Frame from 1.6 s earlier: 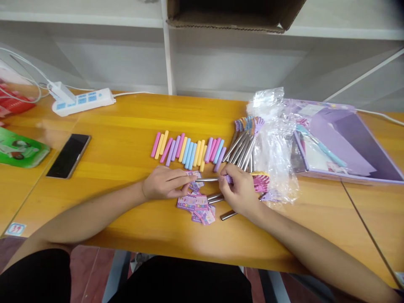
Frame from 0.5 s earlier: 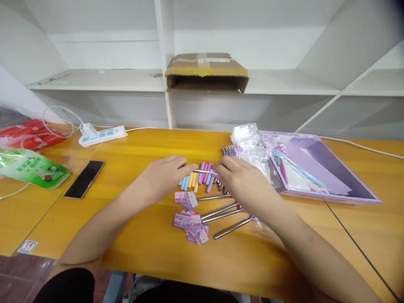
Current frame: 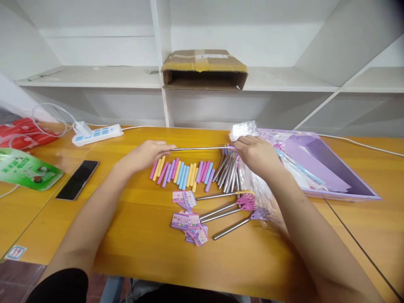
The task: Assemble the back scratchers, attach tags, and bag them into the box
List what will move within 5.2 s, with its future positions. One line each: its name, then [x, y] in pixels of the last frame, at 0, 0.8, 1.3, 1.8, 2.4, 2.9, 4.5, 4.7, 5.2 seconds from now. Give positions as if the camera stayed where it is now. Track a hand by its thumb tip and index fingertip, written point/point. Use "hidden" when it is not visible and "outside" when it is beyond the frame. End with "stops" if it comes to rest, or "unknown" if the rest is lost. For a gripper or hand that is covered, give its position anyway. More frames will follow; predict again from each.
purple telescopic back scratcher: [197, 149] [213, 133] [225, 136] [213, 134] [205, 147] [202, 152] [229, 130] [223, 129] [221, 136]
left hand: [167, 152]/[177, 149] [144, 131]/[140, 132] [145, 129]/[146, 129] [156, 137]/[161, 140] [179, 153]/[193, 149] [184, 158]/[196, 153] [151, 133]/[155, 135] [156, 134]/[159, 135] [171, 145]/[168, 151]
right hand: [234, 148]/[233, 151] [303, 139]/[293, 135] [327, 155]/[321, 153] [288, 140]/[278, 136] [243, 150]/[239, 146] [233, 154]/[237, 159] [320, 135]/[313, 140] [309, 135]/[305, 138] [290, 131]/[287, 133]

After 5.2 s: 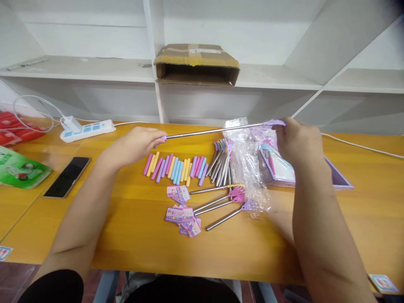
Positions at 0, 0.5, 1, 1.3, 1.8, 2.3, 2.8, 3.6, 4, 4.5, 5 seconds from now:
purple telescopic back scratcher: [213, 131] [196, 148] [193, 149] [188, 147] [187, 148] [189, 151] [193, 142] [207, 132] [209, 132] [210, 135] [203, 142]
left hand: [164, 140]/[161, 146] [186, 152]/[187, 155] [182, 153]/[188, 148] [173, 148]/[181, 148] [168, 150]/[179, 150] [179, 154]/[180, 153] [167, 142]/[168, 144] [140, 135]/[139, 134] [143, 134]/[144, 138] [158, 140]/[156, 145] [176, 149]/[173, 155]
right hand: [277, 127]/[274, 129] [226, 147]/[228, 148] [220, 152]/[225, 153] [214, 154]/[221, 160] [213, 154]/[221, 159] [216, 153]/[221, 159] [230, 145]/[230, 146] [287, 135]/[284, 140] [281, 136]/[280, 142] [275, 135]/[281, 145] [242, 134]/[251, 149]

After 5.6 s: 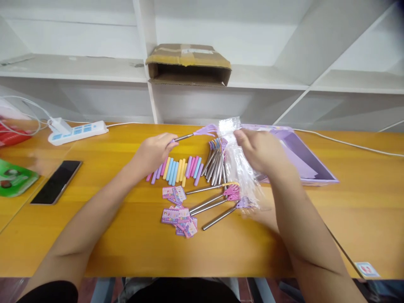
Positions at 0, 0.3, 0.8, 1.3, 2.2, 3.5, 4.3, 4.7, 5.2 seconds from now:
purple telescopic back scratcher: [183, 137] [165, 128] [169, 137] [172, 139] [187, 149] [228, 171] [220, 152] [213, 161] [212, 162]
clear plastic bag: hidden hidden [241, 162] [247, 163] [177, 156] [171, 149] [156, 144] [149, 143] [149, 140]
left hand: [176, 143]/[177, 142] [161, 137]/[164, 130] [163, 144]/[164, 139] [168, 146]/[171, 144] [197, 158]/[186, 164] [192, 156]/[192, 153] [181, 142]/[176, 153] [178, 137]/[175, 147] [180, 138]/[178, 145]
right hand: [233, 134]/[240, 148] [247, 150]/[261, 160] [238, 153]/[251, 157] [254, 145]/[260, 150] [198, 173]/[198, 158] [216, 157]/[205, 160] [221, 144]/[214, 162] [205, 161]/[208, 170] [206, 159]/[207, 169]

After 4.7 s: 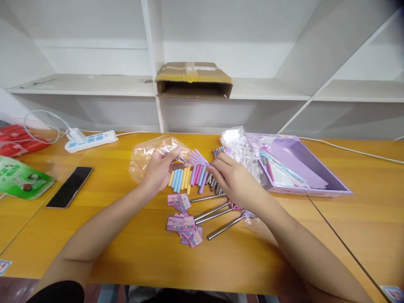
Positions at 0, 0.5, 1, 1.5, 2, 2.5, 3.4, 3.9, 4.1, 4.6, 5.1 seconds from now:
purple telescopic back scratcher: [216, 169] [215, 170] [214, 169] [214, 168] [211, 171] [207, 176] [177, 155] [167, 145] [167, 142] [179, 147] [181, 146]
clear plastic bag: [156, 151] [156, 149] [152, 149] [158, 148] [158, 147] [159, 153] [150, 139] [163, 141] [165, 141] [175, 141] [176, 141]
left hand: [183, 147]/[180, 155] [185, 148]/[183, 154] [181, 145]/[179, 151] [182, 145]/[182, 153] [183, 147]/[183, 154] [191, 154]/[188, 158] [188, 153]/[187, 158] [198, 162]/[198, 164] [194, 156]/[189, 160] [204, 170]/[199, 177] [204, 187]/[203, 184]
right hand: [209, 169]/[212, 178] [209, 167]/[211, 176] [208, 169]/[206, 173] [208, 167]/[206, 173] [206, 170]/[203, 176] [199, 173]/[204, 179] [207, 175]/[199, 167] [197, 182]/[200, 162] [198, 185]/[197, 169] [202, 184]/[196, 184] [198, 178]/[205, 169]

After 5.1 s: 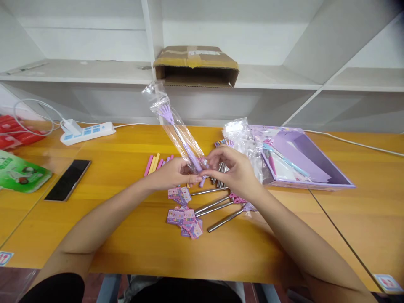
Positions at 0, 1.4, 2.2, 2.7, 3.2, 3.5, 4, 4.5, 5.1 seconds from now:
purple telescopic back scratcher: [182, 139] [170, 235] [180, 281] [177, 276] [176, 276] [175, 273] [176, 275] [178, 270] [180, 272]
clear plastic bag: [177, 133] [172, 235] [182, 275] [179, 269] [177, 269] [177, 265] [178, 267] [180, 263] [181, 267]
pink and purple paper tag: hidden hidden hidden [188, 220] [188, 215] [186, 213] [188, 214] [188, 213] [189, 208]
left hand: [206, 181]/[204, 178] [169, 192]/[171, 186] [189, 239]/[182, 242] [176, 210]/[177, 234] [175, 206]/[178, 229] [175, 205]/[178, 231] [174, 205]/[179, 230] [176, 207]/[188, 213] [186, 222]/[191, 227]
right hand: [200, 172]/[207, 162] [179, 292]/[191, 284] [181, 223]/[181, 205] [187, 214]/[188, 214] [194, 210]/[192, 205] [196, 211]/[190, 210] [198, 206]/[196, 208] [194, 216]/[192, 214] [195, 208]/[196, 207]

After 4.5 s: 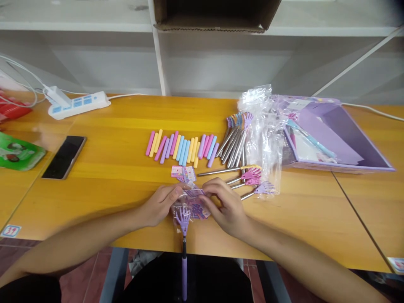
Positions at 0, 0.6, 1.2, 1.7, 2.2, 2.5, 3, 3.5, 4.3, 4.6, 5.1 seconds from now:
left hand: [181, 188]/[193, 194] [192, 203]/[196, 207] [193, 202]/[190, 213] [189, 199]/[191, 201] [190, 202]/[194, 196] [188, 202]/[196, 188] [188, 203]/[198, 191] [186, 200]/[197, 186] [187, 201]/[186, 186] [185, 198]/[191, 198] [187, 203]/[188, 207]
right hand: [201, 198]/[199, 196] [202, 189]/[203, 189] [202, 190]/[198, 189] [204, 193]/[194, 185] [204, 198]/[195, 191] [206, 198]/[194, 190] [207, 198]/[193, 187] [207, 199]/[194, 187] [209, 201]/[196, 202] [206, 201]/[197, 193] [197, 205]/[194, 195]

